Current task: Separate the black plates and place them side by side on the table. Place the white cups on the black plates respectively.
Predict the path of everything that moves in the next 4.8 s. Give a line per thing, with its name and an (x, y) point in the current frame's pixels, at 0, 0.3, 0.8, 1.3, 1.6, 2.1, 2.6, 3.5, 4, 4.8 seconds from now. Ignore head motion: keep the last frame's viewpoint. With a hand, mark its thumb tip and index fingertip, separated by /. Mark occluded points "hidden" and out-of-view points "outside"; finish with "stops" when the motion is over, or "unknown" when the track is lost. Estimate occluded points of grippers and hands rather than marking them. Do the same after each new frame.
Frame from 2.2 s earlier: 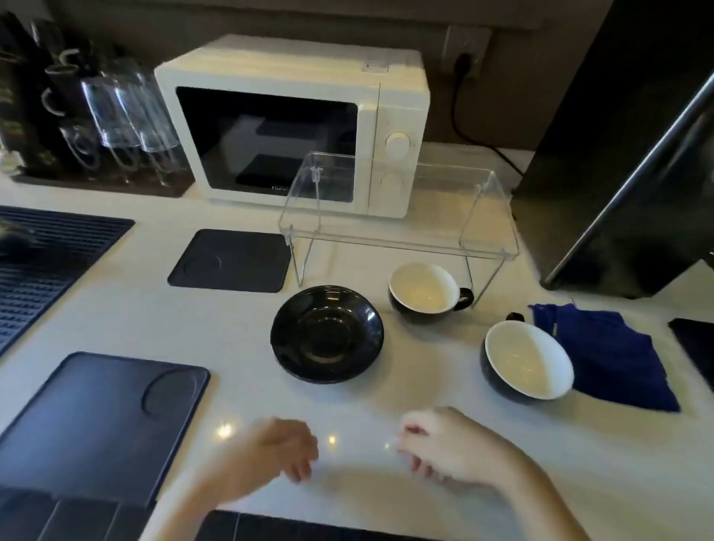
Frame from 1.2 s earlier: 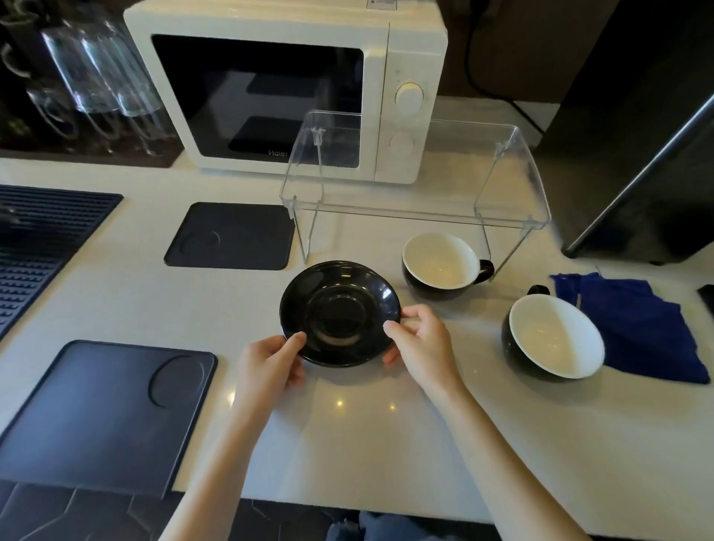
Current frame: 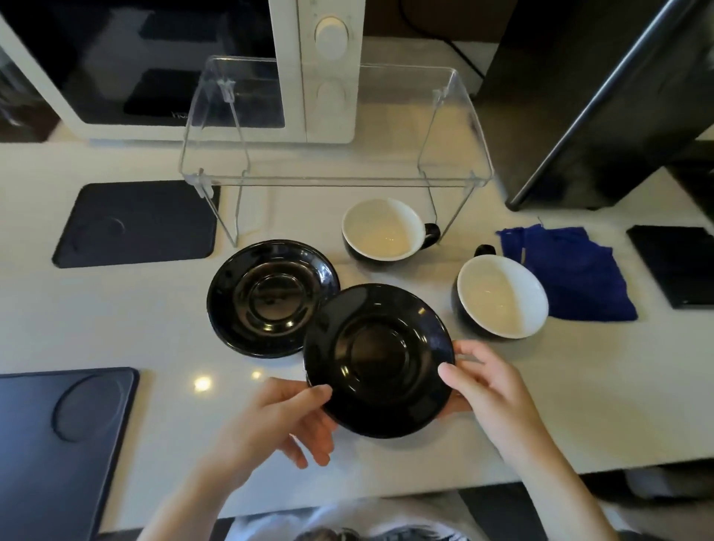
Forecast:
glossy black saucer: (378, 359) (391, 367) (402, 355) (401, 353) (402, 359) stops
black cup with white interior: (383, 233) (383, 233) (383, 233) (383, 233) (383, 233) (383, 233) (380, 235) (365, 224) (329, 258) (266, 281)
black cup with white interior: (501, 297) (501, 297) (501, 297) (501, 297) (501, 297) (501, 297) (495, 299) (494, 297) (470, 296) (408, 336)
left hand: (329, 382)/(332, 427) (309, 364)/(324, 405) (249, 343)/(268, 364) (249, 351)/(269, 374) (289, 378)/(298, 393) (434, 276)/(430, 254) (455, 244)/(443, 241) (390, 228)/(408, 252) (325, 288)/(328, 338) (261, 324)/(259, 363)
right hand: (440, 369)/(434, 354) (446, 377)/(444, 363) (457, 362)/(453, 345) (468, 358)/(464, 355) (545, 332)/(541, 343) (511, 242)/(496, 231) (473, 240)/(463, 252) (505, 246)/(527, 275) (510, 272)/(507, 300) (453, 295)/(476, 328)

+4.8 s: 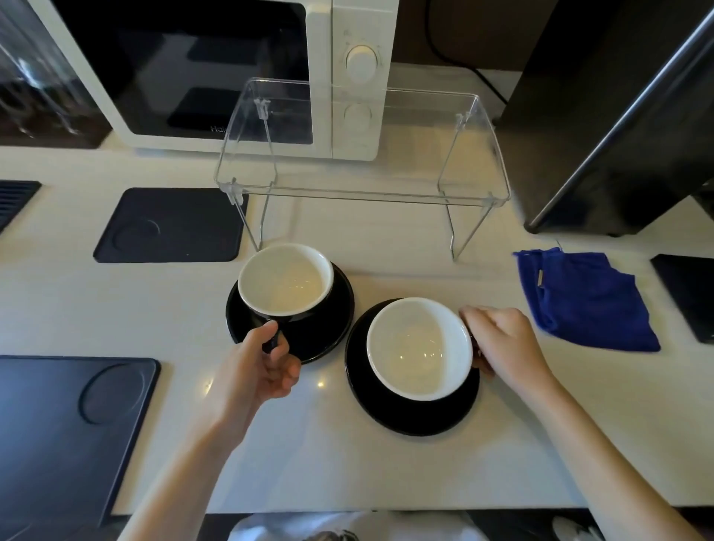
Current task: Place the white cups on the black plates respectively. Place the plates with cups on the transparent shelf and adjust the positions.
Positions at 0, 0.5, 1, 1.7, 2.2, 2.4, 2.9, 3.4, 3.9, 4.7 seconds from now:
glossy black saucer: (411, 374) (411, 374) (411, 374) (410, 372) (410, 372) (412, 371) (432, 363) (462, 278) (463, 158) (439, 157)
glossy black saucer: (291, 316) (291, 316) (291, 316) (290, 315) (291, 315) (291, 315) (280, 318) (261, 228) (297, 107) (312, 130)
black cup with white interior: (286, 286) (283, 290) (282, 290) (281, 289) (282, 289) (284, 289) (265, 291) (239, 168) (287, 53) (310, 88)
black cup with white interior: (419, 349) (422, 349) (421, 350) (420, 349) (420, 348) (420, 346) (447, 336) (491, 230) (487, 108) (451, 116)
left hand: (278, 326)/(274, 362) (273, 330)/(286, 363) (233, 334)/(242, 332) (250, 338)/(264, 331) (258, 341)/(257, 328) (257, 343)/(257, 328) (234, 354)/(247, 345) (185, 247)/(205, 272) (254, 127)/(264, 127) (282, 146)/(295, 143)
right hand: (466, 311)/(488, 346) (461, 299)/(485, 338) (499, 354)/(485, 358) (458, 378)/(457, 363) (462, 384)/(456, 367) (465, 384)/(460, 369) (493, 376)/(486, 363) (533, 284)/(526, 286) (529, 173)/(523, 168) (483, 173)/(482, 169)

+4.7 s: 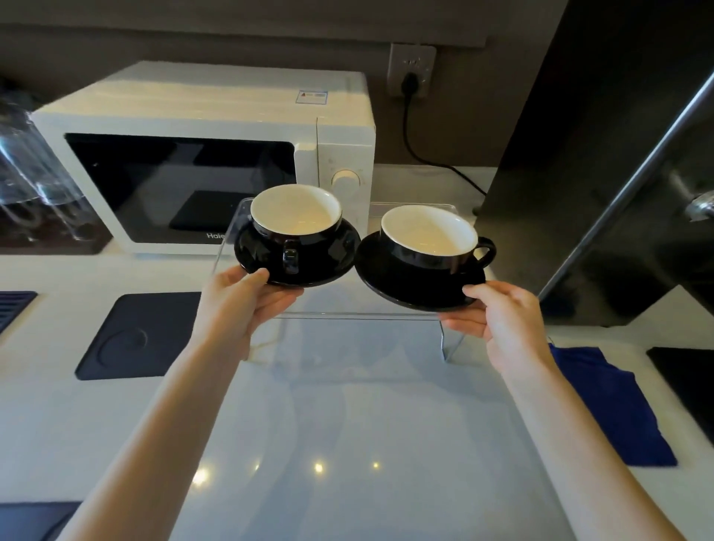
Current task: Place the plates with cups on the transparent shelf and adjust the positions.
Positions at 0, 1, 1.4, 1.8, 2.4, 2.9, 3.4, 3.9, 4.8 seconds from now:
glossy black saucer: (419, 274) (418, 278) (417, 278) (416, 276) (414, 260) (414, 262) (413, 257) (410, 244) (407, 244)
black cup with white interior: (428, 238) (428, 243) (428, 244) (428, 243) (424, 230) (426, 229) (424, 225) (420, 214) (416, 215)
left hand: (268, 272)/(281, 266) (269, 299)/(277, 289) (327, 376)/(318, 313) (319, 378)/(312, 312) (312, 352)/(313, 308) (220, 294)/(221, 280) (222, 301)/(221, 279) (224, 296)/(237, 289) (222, 297)/(233, 293)
right hand: (463, 290)/(461, 287) (470, 306)/(464, 303) (442, 323)/(446, 313) (429, 316)/(469, 288) (423, 298)/(464, 279) (471, 280)/(465, 303) (457, 279)/(461, 283) (452, 264)/(458, 270) (390, 282)/(382, 292)

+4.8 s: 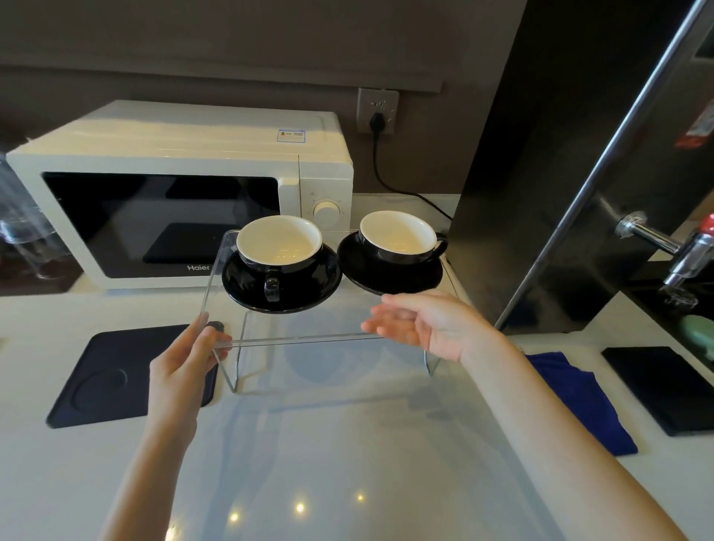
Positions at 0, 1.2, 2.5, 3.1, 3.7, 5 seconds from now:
left hand: (217, 327)/(231, 322) (212, 327)/(232, 334) (212, 330)/(234, 339) (211, 328)/(238, 337) (220, 328)/(241, 338) (211, 326)/(236, 332)
right hand: (378, 303)/(371, 314) (307, 295)/(311, 297) (301, 296)/(309, 273) (414, 299)/(421, 275) (406, 300)/(417, 290) (275, 315)/(272, 318)

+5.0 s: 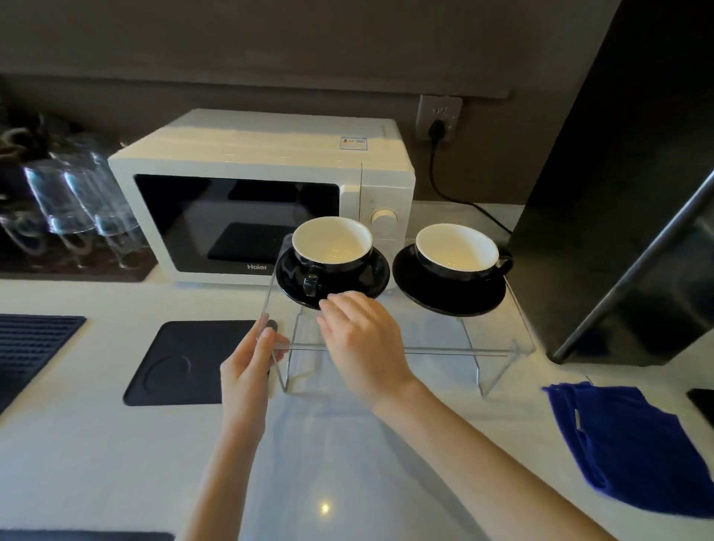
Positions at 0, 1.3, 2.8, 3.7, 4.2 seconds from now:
left hand: (274, 327)/(299, 336) (273, 330)/(290, 324) (273, 330)/(295, 338) (273, 331)/(292, 336) (274, 331)/(286, 328)
right hand: (333, 322)/(331, 324) (325, 318)/(328, 329) (344, 310)/(355, 312) (378, 296)/(377, 279) (364, 310)/(368, 290)

